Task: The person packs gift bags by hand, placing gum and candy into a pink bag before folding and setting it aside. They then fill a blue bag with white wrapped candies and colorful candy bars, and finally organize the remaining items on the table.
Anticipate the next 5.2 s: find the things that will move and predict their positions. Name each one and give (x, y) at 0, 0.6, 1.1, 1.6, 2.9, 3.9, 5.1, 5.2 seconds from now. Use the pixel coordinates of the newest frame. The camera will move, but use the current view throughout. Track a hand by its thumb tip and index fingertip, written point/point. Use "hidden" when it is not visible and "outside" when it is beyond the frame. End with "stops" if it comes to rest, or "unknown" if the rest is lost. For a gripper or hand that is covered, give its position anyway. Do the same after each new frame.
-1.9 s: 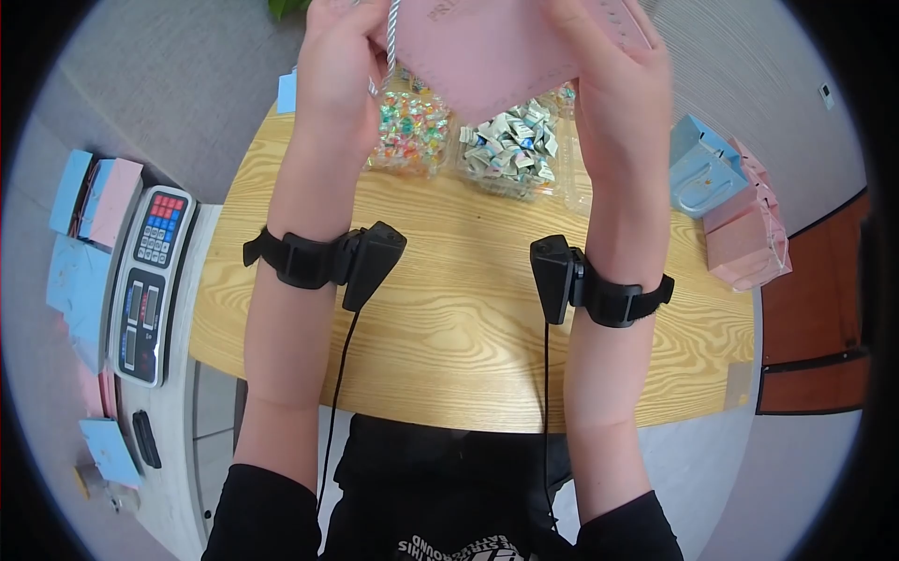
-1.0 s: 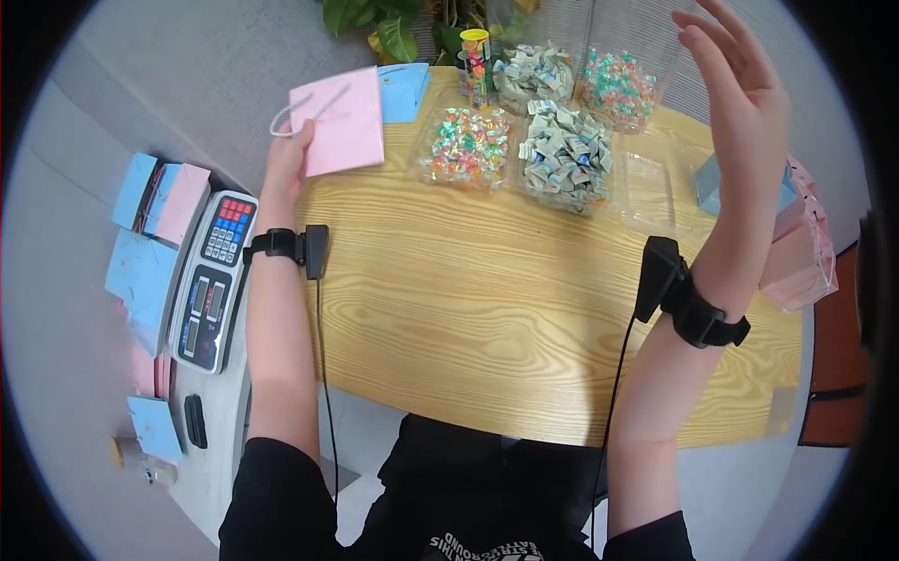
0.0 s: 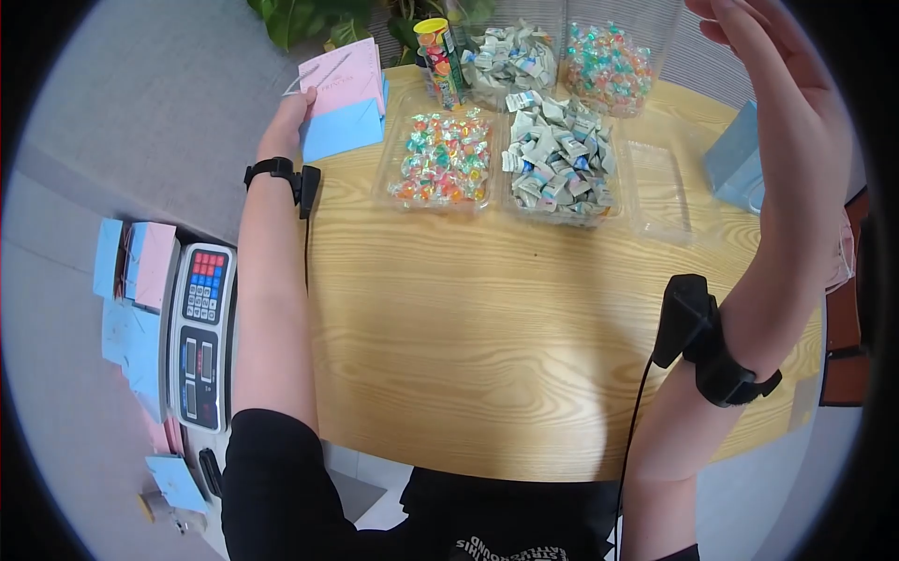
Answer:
blue paper gift bag: (736, 161) (736, 161) (736, 161) (749, 155) (733, 52) (705, 125) (746, 133) (735, 130)
left hand: (316, 85)/(318, 91) (344, 147)/(356, 73) (334, 149)/(353, 73) outside (715, 139)/(708, 89) outside (640, 235)/(618, 205) (642, 233)/(619, 204)
right hand: outside (765, 42)/(745, 3) (792, 135)/(804, 109) (767, 160)/(775, 130) (744, 126)/(750, 113) (829, 127)/(720, 10) (810, 134)/(775, 123) (796, 125)/(763, 115)

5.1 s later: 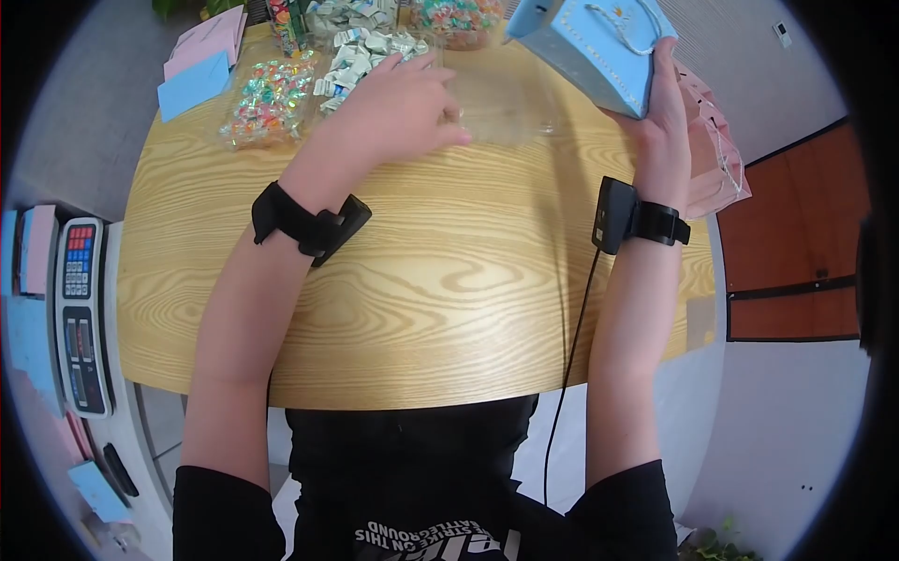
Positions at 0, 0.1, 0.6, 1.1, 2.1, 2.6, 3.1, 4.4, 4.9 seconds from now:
blue paper gift bag: (593, 49) (585, 52) (581, 63) (577, 61) (569, 53) (562, 53) (535, 63) (550, 27) (546, 21)
left hand: (461, 141)/(441, 118) (464, 138)/(441, 117) (465, 133)/(443, 114) (468, 135)/(450, 115) (468, 132)/(447, 115) (474, 129)/(442, 111) (472, 142)/(476, 104) outside outside
right hand: (669, 41)/(629, 37) (656, 40)/(619, 37) (638, 37)/(616, 45) (628, 29)/(619, 43) outside outside outside outside (713, 2)/outside

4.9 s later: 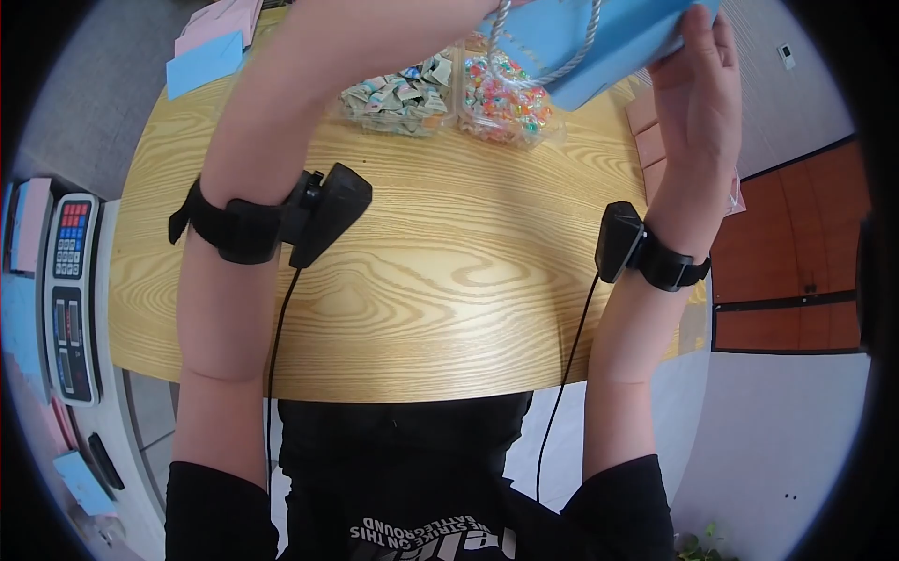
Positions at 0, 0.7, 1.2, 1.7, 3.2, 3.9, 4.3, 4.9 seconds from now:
blue paper gift bag: (597, 39) (592, 23) (651, 12) (167, 81) (172, 132) stops
pink paper gift bag: (660, 182) (660, 182) (660, 182) (660, 182) (663, 186) (636, 186) (628, 186) (558, 35)
right hand: (736, 39)/outside (650, 23)/outside outside (697, 27)/(682, 12) (680, 167)/(682, 162) (676, 125)/(669, 130) (683, 126)/(684, 92) (738, 16)/(691, 6)

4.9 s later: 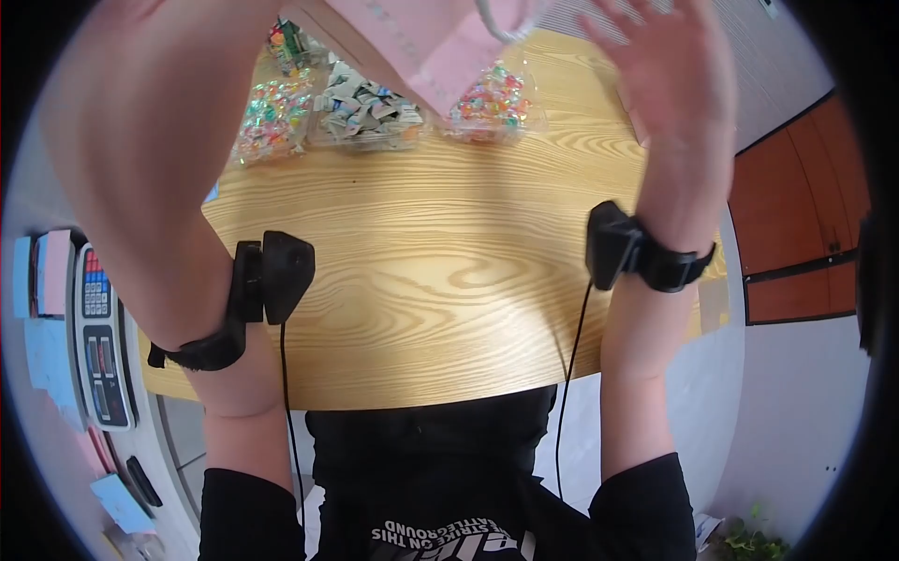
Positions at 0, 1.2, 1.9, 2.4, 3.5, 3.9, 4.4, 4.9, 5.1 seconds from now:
pink paper gift bag: (428, 42) outside (552, 180) (473, 190) (606, 169) (650, 185) (662, 114) hidden outside
bunch of colorful Halls candy bars: hidden outside (431, 149) (442, 239) (481, 216) (510, 221) stops
left hand: outside outside/(285, 19) (419, 250)/(388, 235) (427, 254)/(409, 233) (403, 246)/(382, 226) (403, 249)/(382, 230) (388, 209)/(381, 178) outside (112, 27)/(109, 28)
right hand: outside outside (620, 167)/(618, 131) (539, 174)/(558, 68) (653, 184)/(666, 87) (687, 183)/(700, 116) (751, 85)/(728, 21) unknown

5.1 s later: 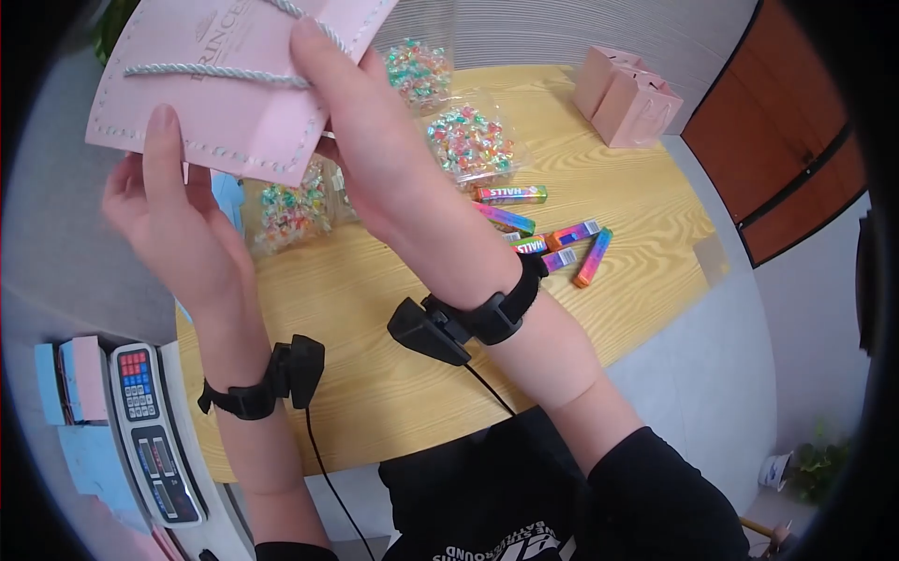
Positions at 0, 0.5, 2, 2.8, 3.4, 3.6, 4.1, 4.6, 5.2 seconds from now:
blue paper gift bag: (229, 203) (229, 203) (212, 301) (214, 294) stops
pink paper gift bag: (232, 81) (262, 100) (219, 174) (206, 286) (192, 274) (190, 265) (196, 234) (198, 243) (182, 267)
pink paper gift bag: (636, 109) (636, 109) (636, 109) (636, 109) (636, 109) (636, 109) (636, 109) (636, 112) (654, 103)
left hand: (156, 117)/(137, 121) (212, 130)/(196, 115) (202, 335)/(192, 316) (212, 365)/(202, 362) (172, 350)/(166, 320) (168, 337)/(164, 315) (193, 295)/(194, 276) (193, 272)/(203, 233) (465, 199)/(497, 146)
right hand: (306, 28)/(326, 33) (356, 38)/(408, 14) (250, 187)/(261, 174) (238, 314)/(254, 304) (253, 291)/(261, 280) (268, 262)/(271, 250) (340, 147)/(352, 137) (643, 102)/(651, 85) (668, 128)/(655, 129)

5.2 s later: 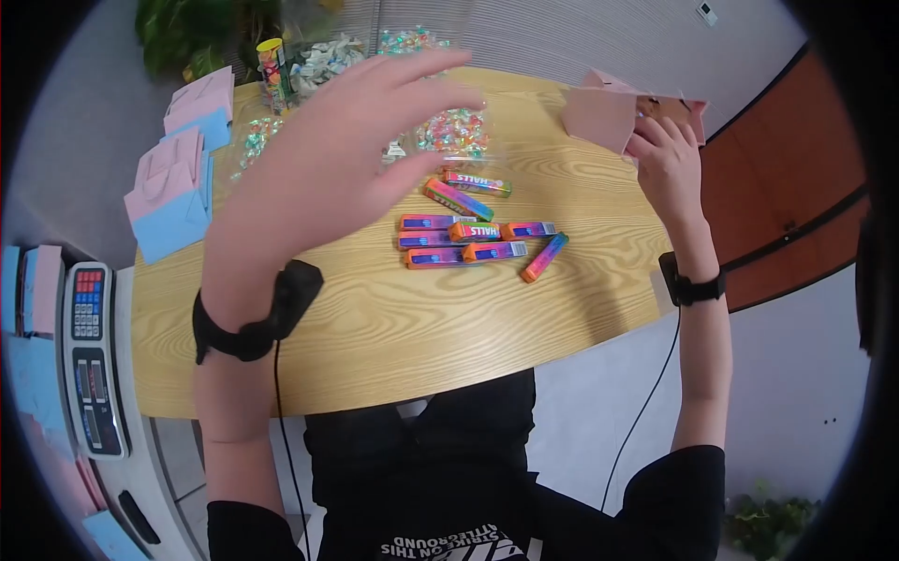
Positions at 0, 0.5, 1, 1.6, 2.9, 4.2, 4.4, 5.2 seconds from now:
pink paper gift bag: (629, 119) (502, 96) (311, 93) (347, 67) (353, 87) (528, 87) (508, 105) hidden
left hand: (426, 155)/(464, 113) (409, 183)/(426, 133) (291, 15)/(246, 9) (233, 37)/(214, 47) (243, 166)/(235, 157) (291, 145)/(315, 119) (314, 152)/(332, 123) (320, 160)/(348, 132)
right hand: (640, 147)/(626, 145) (476, 159)/(458, 155) (403, 16)/outside (369, 13)/(334, 17) (350, 39)/(365, 21) (549, 65)/(553, 61) (508, 59)/(528, 38) (535, 50)/(570, 15)

